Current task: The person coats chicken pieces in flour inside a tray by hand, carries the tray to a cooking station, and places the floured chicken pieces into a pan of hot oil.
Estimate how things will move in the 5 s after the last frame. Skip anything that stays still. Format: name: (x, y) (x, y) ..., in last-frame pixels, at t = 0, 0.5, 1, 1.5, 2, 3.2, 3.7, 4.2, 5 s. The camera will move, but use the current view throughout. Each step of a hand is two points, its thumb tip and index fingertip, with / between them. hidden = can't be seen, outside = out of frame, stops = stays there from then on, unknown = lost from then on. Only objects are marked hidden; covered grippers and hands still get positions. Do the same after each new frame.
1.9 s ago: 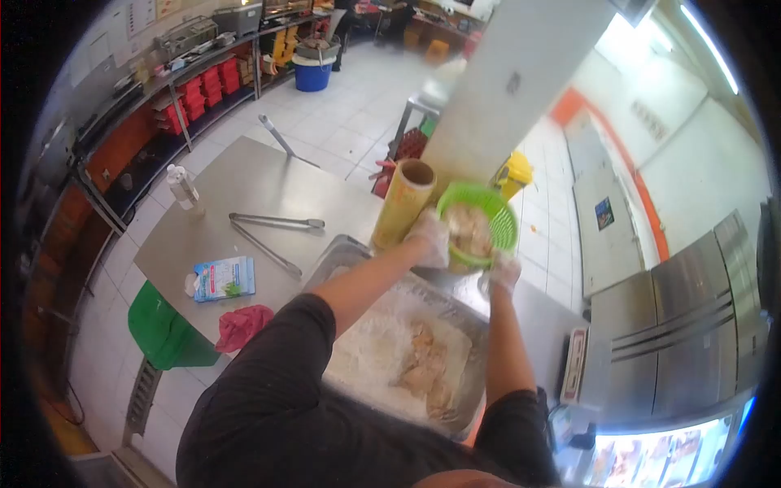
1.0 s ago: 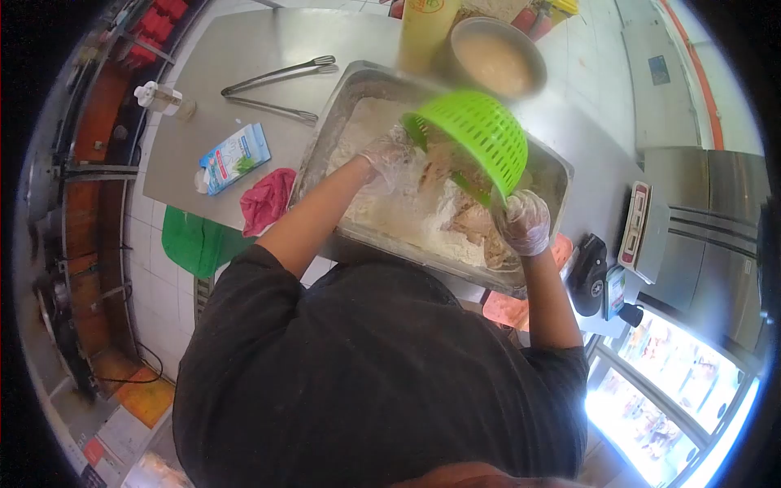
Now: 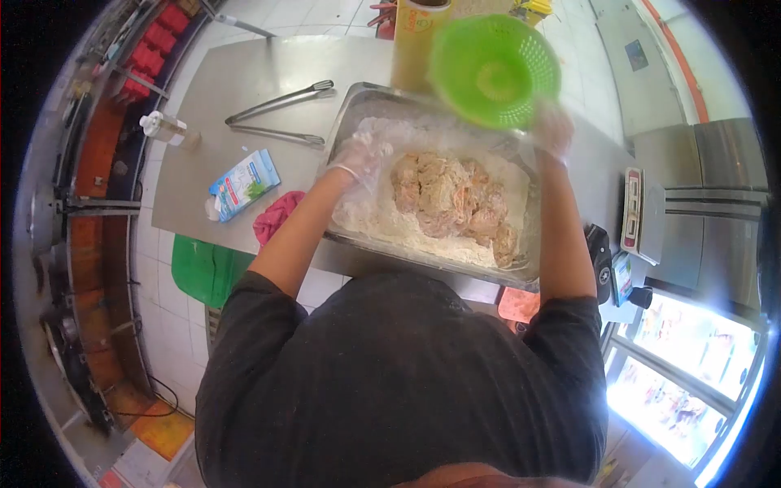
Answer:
pile of chicken pieces: (447, 195) (447, 195) (447, 195) (452, 192) (447, 194) (443, 189) (439, 196) (446, 191) (437, 208)
left hand: (385, 151)/(376, 141) (380, 194)/(367, 183) (382, 191)/(368, 193) (403, 217)/(416, 203) (417, 235)/(419, 231) (424, 155)/(436, 163) (392, 131)/(383, 126) (396, 141)/(398, 140) (389, 197)/(393, 183)
right hand: (529, 105)/(540, 100) (524, 84)/(514, 95) (506, 171)/(507, 168) (505, 172)/(512, 169) (441, 259)/(437, 252) (491, 180)/(481, 183) (520, 166)/(510, 162) (491, 156)/(486, 158) (499, 184)/(492, 185)

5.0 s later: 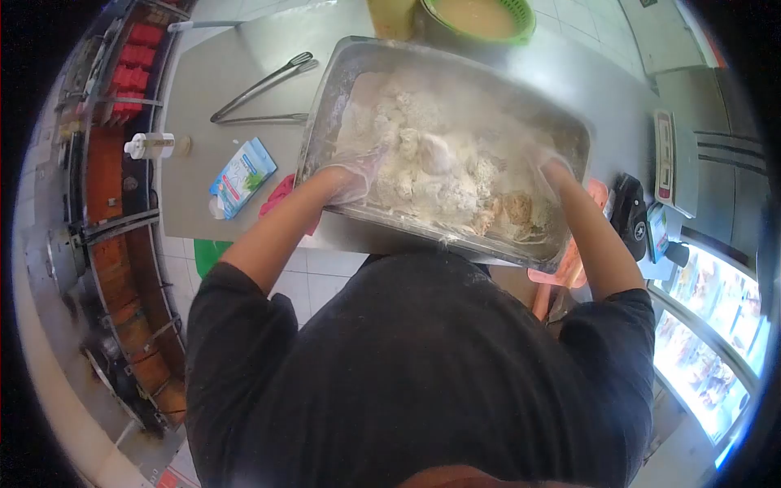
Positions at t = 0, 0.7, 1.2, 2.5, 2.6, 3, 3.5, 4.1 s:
pile of chicken pieces: (442, 173) (447, 161) (428, 141) (430, 158) (432, 158) (431, 148) (434, 161) (436, 152)
left hand: (389, 166)/(392, 149) (391, 160)/(404, 152) (436, 156)/(444, 148) (361, 89)/(358, 98) (367, 91)/(359, 94) (414, 94)/(410, 91) (392, 136)/(394, 152) (370, 120)/(378, 115)
right hand: (513, 137)/(506, 138) (513, 141)/(511, 133) (465, 151)/(447, 162) (490, 122)/(483, 113) (498, 98)/(492, 102) (460, 94)/(449, 91) (489, 109)/(476, 113) (499, 143)/(496, 127)

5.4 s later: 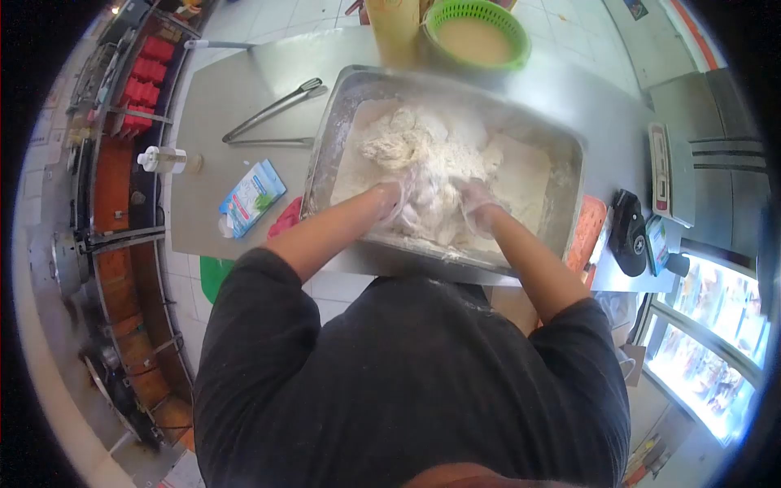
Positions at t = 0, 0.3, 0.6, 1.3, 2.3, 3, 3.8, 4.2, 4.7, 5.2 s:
pile of chicken pieces: (430, 165) (427, 162) (436, 168) (433, 182) (435, 193) (431, 178) (424, 175) (423, 168) (431, 179) (432, 161)
left hand: (421, 161)/(431, 176) (401, 176)/(397, 168) (394, 106)/(383, 105) (361, 139)/(368, 148) (423, 155)/(426, 167) (372, 122)/(376, 122) (372, 110)/(382, 114) (388, 110)/(391, 115) (399, 151)/(403, 164) (399, 162)/(408, 137)
right hand: (455, 188)/(449, 179) (492, 153)/(491, 145) (502, 126)/(492, 127) (501, 139)/(497, 141) (463, 170)/(458, 170) (502, 123)/(502, 128) (477, 120)/(479, 119) (442, 146)/(436, 134) (456, 160)/(448, 169) (457, 166)/(459, 155)

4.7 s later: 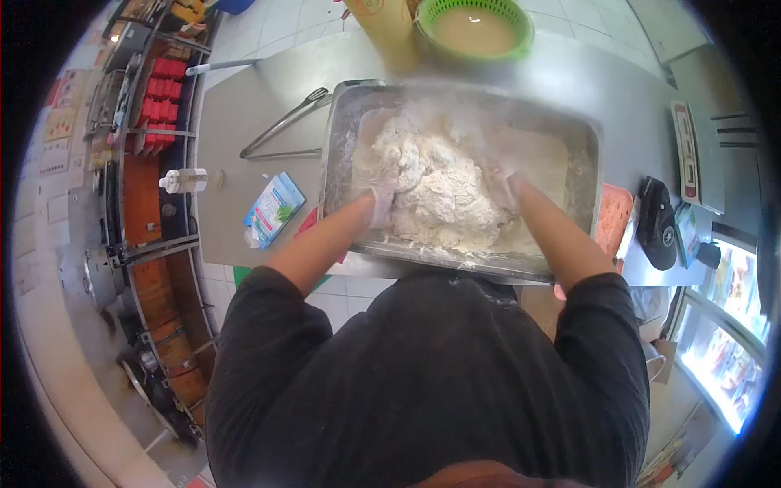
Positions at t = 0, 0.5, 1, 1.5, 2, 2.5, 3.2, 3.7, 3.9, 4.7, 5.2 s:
pile of chicken pieces: (442, 183) (437, 167) (438, 171) (430, 171) (435, 167) (419, 169) (430, 192) (437, 194) (438, 188) (421, 179) (433, 183)
left hand: (404, 159)/(412, 169) (405, 171)/(412, 144) (445, 176)/(444, 168) (399, 131)/(400, 126) (405, 110)/(406, 118) (382, 134)/(392, 133) (406, 153)/(415, 160) (398, 202)/(395, 181) (411, 212)/(409, 184) (380, 130)/(374, 117) (417, 105)/(408, 112)
right hand: (466, 161)/(460, 169) (461, 171)/(466, 158) (468, 168)/(464, 175) (486, 151)/(480, 144) (463, 121)/(454, 126) (457, 157)/(444, 131) (449, 158)/(439, 161) (496, 185)/(497, 178) (478, 177)/(474, 185) (485, 140)/(484, 126) (440, 112)/(438, 106)

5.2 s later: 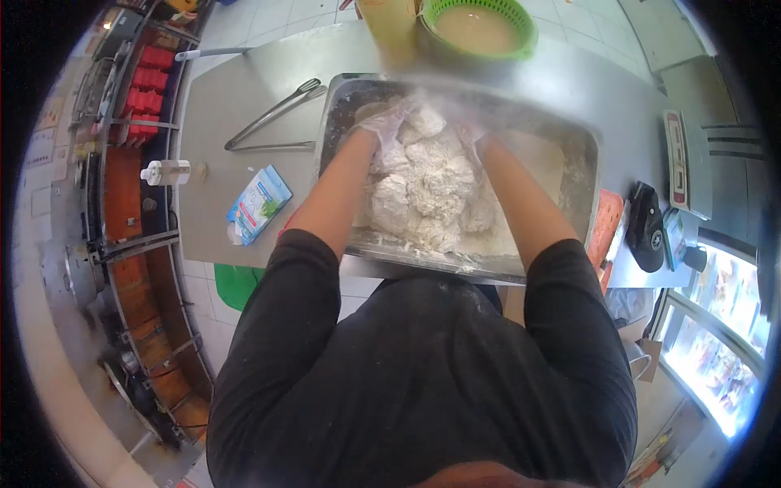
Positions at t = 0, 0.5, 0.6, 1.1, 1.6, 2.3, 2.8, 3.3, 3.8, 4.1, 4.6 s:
pile of chicken pieces: (430, 181) (425, 196) (425, 196) (422, 184) (422, 159) (432, 173) (440, 166) (448, 178) (432, 176) stops
left hand: (418, 99)/(406, 106) (366, 173)/(364, 174) (365, 176)/(366, 183) (402, 166)/(415, 180) (415, 162)/(407, 131) (381, 130)/(373, 139) (411, 128)/(417, 130) (403, 166)/(403, 134) (402, 147)/(424, 138) (399, 146)/(432, 135) (417, 177)/(431, 152)
right hand: (441, 108)/(437, 102) (515, 195)/(525, 185) (514, 212)/(518, 207) (459, 176)/(445, 183) (435, 185)/(435, 163) (514, 131)/(501, 129) (453, 124)/(442, 126) (475, 180)/(480, 151) (403, 168)/(407, 147) (418, 140)/(401, 142) (510, 180)/(503, 150)

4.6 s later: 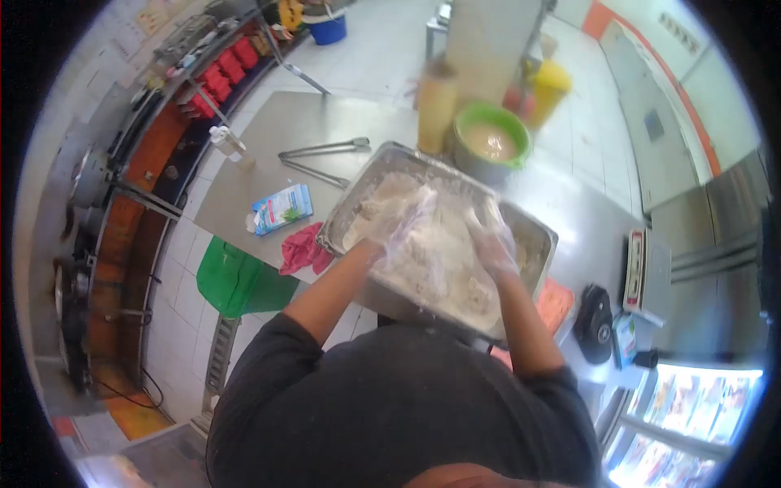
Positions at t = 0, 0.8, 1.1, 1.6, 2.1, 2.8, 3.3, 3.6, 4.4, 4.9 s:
metal tray of flour: (437, 244) (434, 256) (315, 310) (170, 349) (129, 389) (102, 373) (88, 369) (90, 370) (86, 365) (97, 370)
left hand: (417, 203)/(429, 198) (320, 267)/(318, 249) (218, 344)/(214, 334) (147, 400)/(145, 395) (136, 447)/(140, 448) (118, 421)/(119, 423) (93, 413)/(99, 416) (96, 414)/(101, 417) stops
right hand: (474, 227)/(474, 207) (528, 276)/(536, 270) (422, 310)/(432, 294) (174, 322)/(181, 309) (123, 332)/(120, 326) (86, 332)/(88, 328) (81, 327)/(83, 325) (83, 328)/(84, 325) (77, 324)/(79, 322) (105, 325)/(107, 319)

